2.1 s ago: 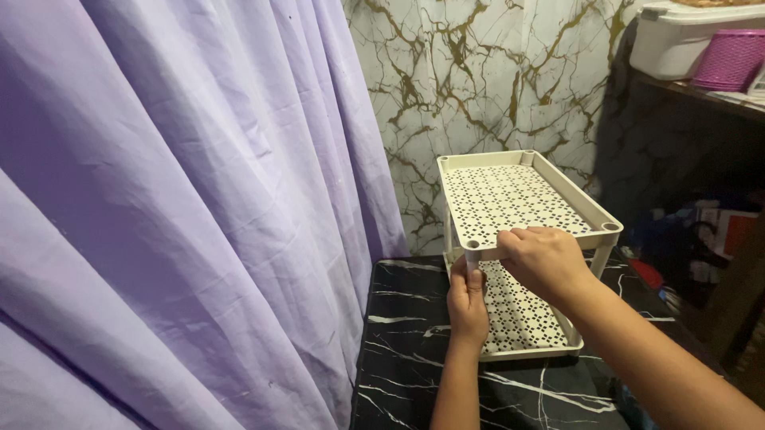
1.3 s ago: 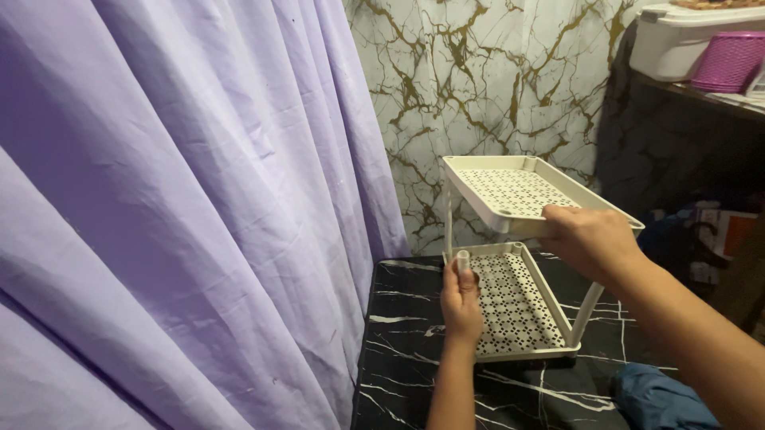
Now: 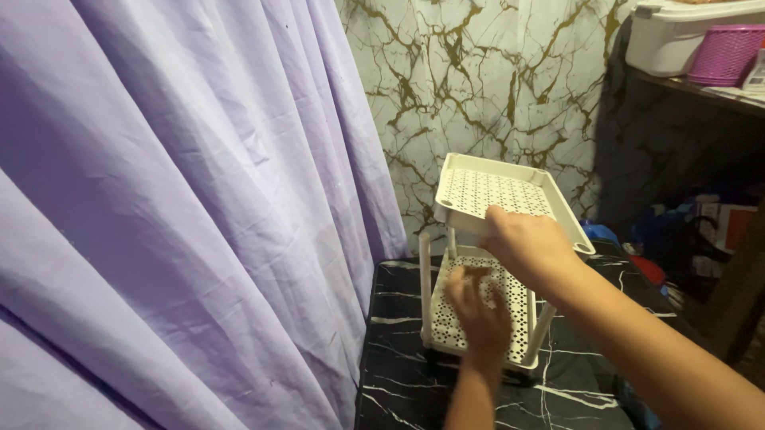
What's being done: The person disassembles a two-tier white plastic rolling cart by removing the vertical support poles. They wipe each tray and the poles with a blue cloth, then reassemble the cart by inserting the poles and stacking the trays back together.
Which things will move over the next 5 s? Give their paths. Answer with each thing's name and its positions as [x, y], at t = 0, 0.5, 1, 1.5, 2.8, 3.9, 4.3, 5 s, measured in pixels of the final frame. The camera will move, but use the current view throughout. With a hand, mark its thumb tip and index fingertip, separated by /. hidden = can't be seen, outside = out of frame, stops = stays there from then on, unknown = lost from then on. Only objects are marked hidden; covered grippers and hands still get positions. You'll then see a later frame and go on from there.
white perforated plastic tray: [504, 199] [491, 216] [496, 232] [563, 90] [607, 287] stops
white perforated tray with wheels: [482, 305] [472, 306] [472, 304] [477, 286] [466, 288] [488, 190] [447, 224] [451, 238]
white plastic support pole: [541, 330] [521, 296] [484, 292] [446, 282] [408, 284] [555, 344] [549, 238] [526, 200]
white plastic support pole: [426, 287] [426, 287] [426, 287] [426, 287] [426, 287] [424, 276] [403, 182] [392, 183]
white plastic support pole: [452, 241] [452, 241] [452, 241] [452, 241] [452, 241] [569, 30] [447, 88] [427, 136]
left hand: [494, 280]/[486, 264] [523, 281]/[524, 260] [479, 280]/[487, 268] [441, 264]/[449, 252] [403, 268]/[409, 257] [427, 266]/[418, 261] [442, 269]/[421, 251] [447, 266]/[435, 261]
right hand: [478, 241]/[500, 229] [484, 251]/[498, 235] [529, 219]/[535, 215] [662, 101]/[663, 100] [633, 318]/[611, 304] [506, 248]/[506, 223] [492, 256]/[486, 259] [513, 210]/[505, 233]

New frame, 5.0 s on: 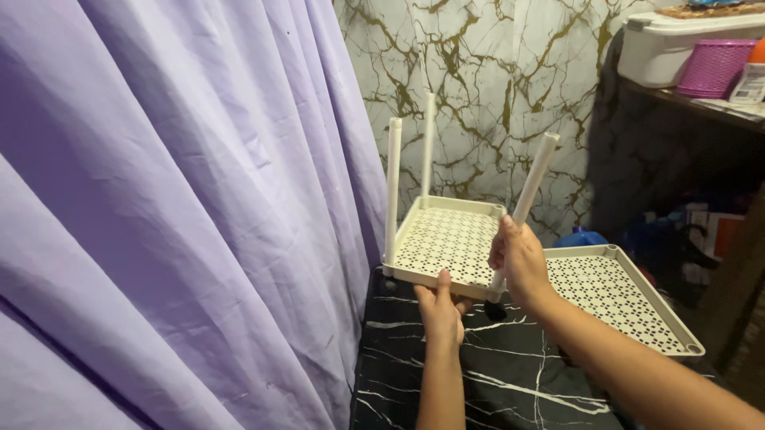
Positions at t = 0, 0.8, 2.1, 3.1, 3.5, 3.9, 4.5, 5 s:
white perforated tray with wheels: [448, 245] [441, 246] [448, 244] [476, 248] [487, 244] [476, 241] [500, 222] [472, 232]
white plastic support pole: [524, 209] [574, 220] [542, 280] stops
white plastic support pole: [393, 191] [403, 192] [417, 187] [442, 193] [445, 197] [438, 198] [420, 189] [482, 147]
white plastic support pole: [428, 146] [435, 145] [447, 138] [429, 153] [445, 142] [448, 132] [475, 105] [457, 112]
left hand: [444, 273]/[432, 267] [436, 273]/[424, 268] [448, 271]/[432, 263] [469, 274]/[450, 265] [480, 276]/[457, 264] [469, 273]/[452, 265] [451, 267]/[450, 260] [455, 279]/[433, 264]
right hand: [510, 218]/[502, 241] [568, 247]/[577, 218] [455, 235]/[459, 211] [426, 208]/[426, 227] [428, 204]/[437, 229] [415, 219]/[416, 230] [404, 221]/[416, 236] [496, 194]/[493, 175]

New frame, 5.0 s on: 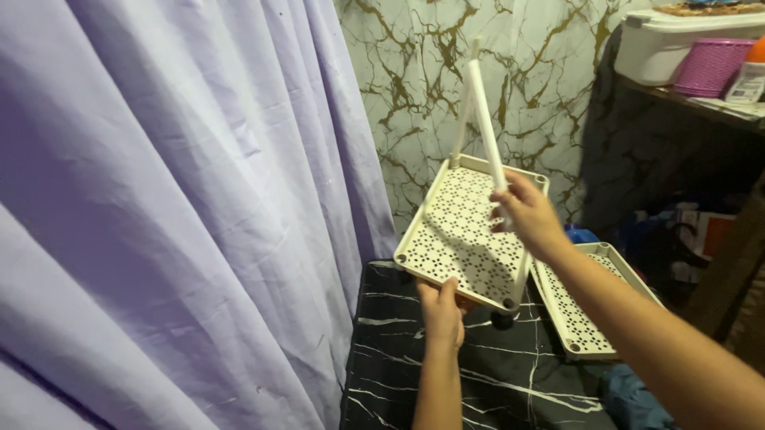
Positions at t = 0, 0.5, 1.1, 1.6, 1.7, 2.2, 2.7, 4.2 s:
white perforated tray with wheels: [471, 233] [458, 234] [460, 240] [498, 248] [507, 252] [513, 287] [508, 294] [455, 260]
white plastic support pole: [490, 143] [579, 237] [564, 302] stops
white plastic support pole: [465, 105] [453, 109] [460, 116] [534, 101] [554, 99] [605, 141] [607, 149] [576, 289]
left hand: [453, 282]/[430, 265] [443, 280]/[420, 267] [437, 280]/[419, 267] [430, 275]/[435, 264] [430, 274]/[439, 262] [421, 281]/[434, 275] [411, 284]/[425, 278] [394, 290]/[387, 280]
right hand: [499, 194]/[495, 174] [578, 270]/[586, 238] [559, 278]/[579, 261] [538, 175]/[576, 143] [542, 171]/[583, 143] [572, 168]/[575, 176] [576, 171]/[571, 190] [589, 321]/[601, 313]

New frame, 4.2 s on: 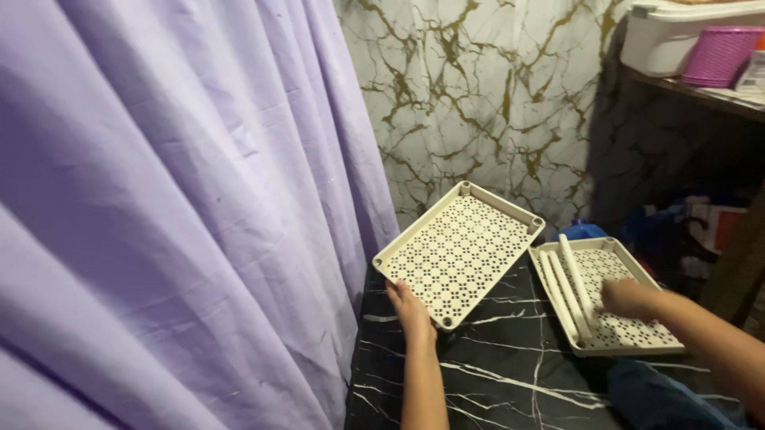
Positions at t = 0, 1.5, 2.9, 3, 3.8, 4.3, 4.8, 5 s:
white perforated tray with wheels: [459, 253] [455, 289] [482, 267] [482, 268] stops
blue cloth: [660, 397] [556, 369] [476, 270] [481, 269] [471, 279] [513, 252] [490, 291] [464, 309]
left hand: [400, 283]/[393, 274] [393, 299]/[386, 292] [415, 281]/[407, 271] [413, 283]/[406, 273] [413, 287]/[414, 287] stops
right hand: [596, 313]/[608, 306] [554, 394]/[550, 355] [438, 294]/[425, 270] [446, 294]/[434, 268] [444, 313]/[428, 293] [492, 263]/[505, 233] [472, 287]/[511, 271] [439, 331]/[440, 300]

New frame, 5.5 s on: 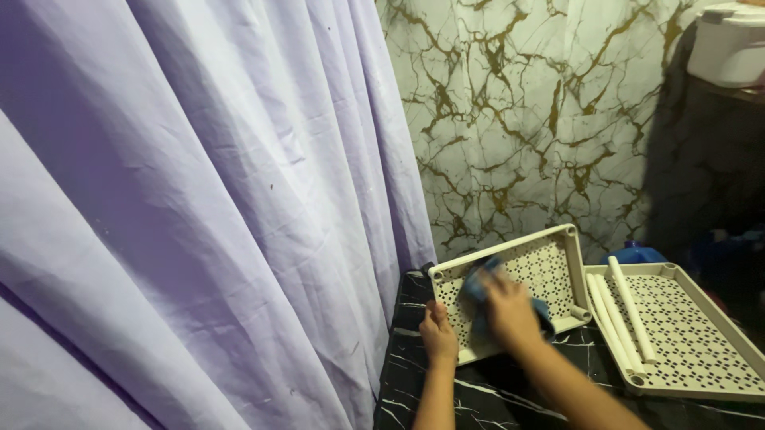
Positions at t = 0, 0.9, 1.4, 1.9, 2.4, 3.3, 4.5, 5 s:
white perforated tray with wheels: [512, 290] [507, 291] [508, 300] [509, 296] [511, 298] [513, 299] [504, 299] [489, 301]
blue cloth: [496, 296] [520, 293] [523, 336] [499, 364] [557, 346] [595, 402] [487, 311] [530, 289]
left hand: [440, 303]/[445, 305] [442, 307]/[446, 309] [437, 306]/[441, 305] [443, 307]/[446, 306] [441, 304]/[442, 301] [443, 306]/[445, 306] [427, 304]/[433, 307] [422, 309]/[426, 308]
right hand: [495, 302]/[482, 274] [505, 303]/[510, 267] [502, 341]/[521, 327] [488, 383]/[473, 347] [538, 339]/[552, 319] [565, 387]/[581, 383] [462, 329]/[455, 294] [519, 292]/[535, 254]

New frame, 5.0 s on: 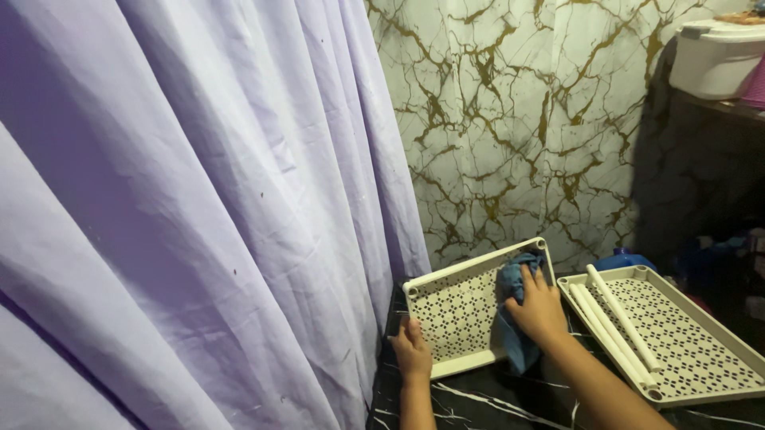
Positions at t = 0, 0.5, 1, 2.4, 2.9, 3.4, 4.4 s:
white perforated tray with wheels: [480, 311] [494, 312] [506, 321] [476, 313] [483, 308] stops
blue cloth: [520, 299] [467, 321] [492, 355] [551, 357] [483, 377] [564, 403] [510, 304]
right hand: [509, 302]/[525, 263] [438, 352]/[428, 318] [461, 389]/[454, 379] [520, 358]/[517, 336] [433, 395]/[432, 372] [525, 390]/[548, 365] [503, 306]/[521, 273]

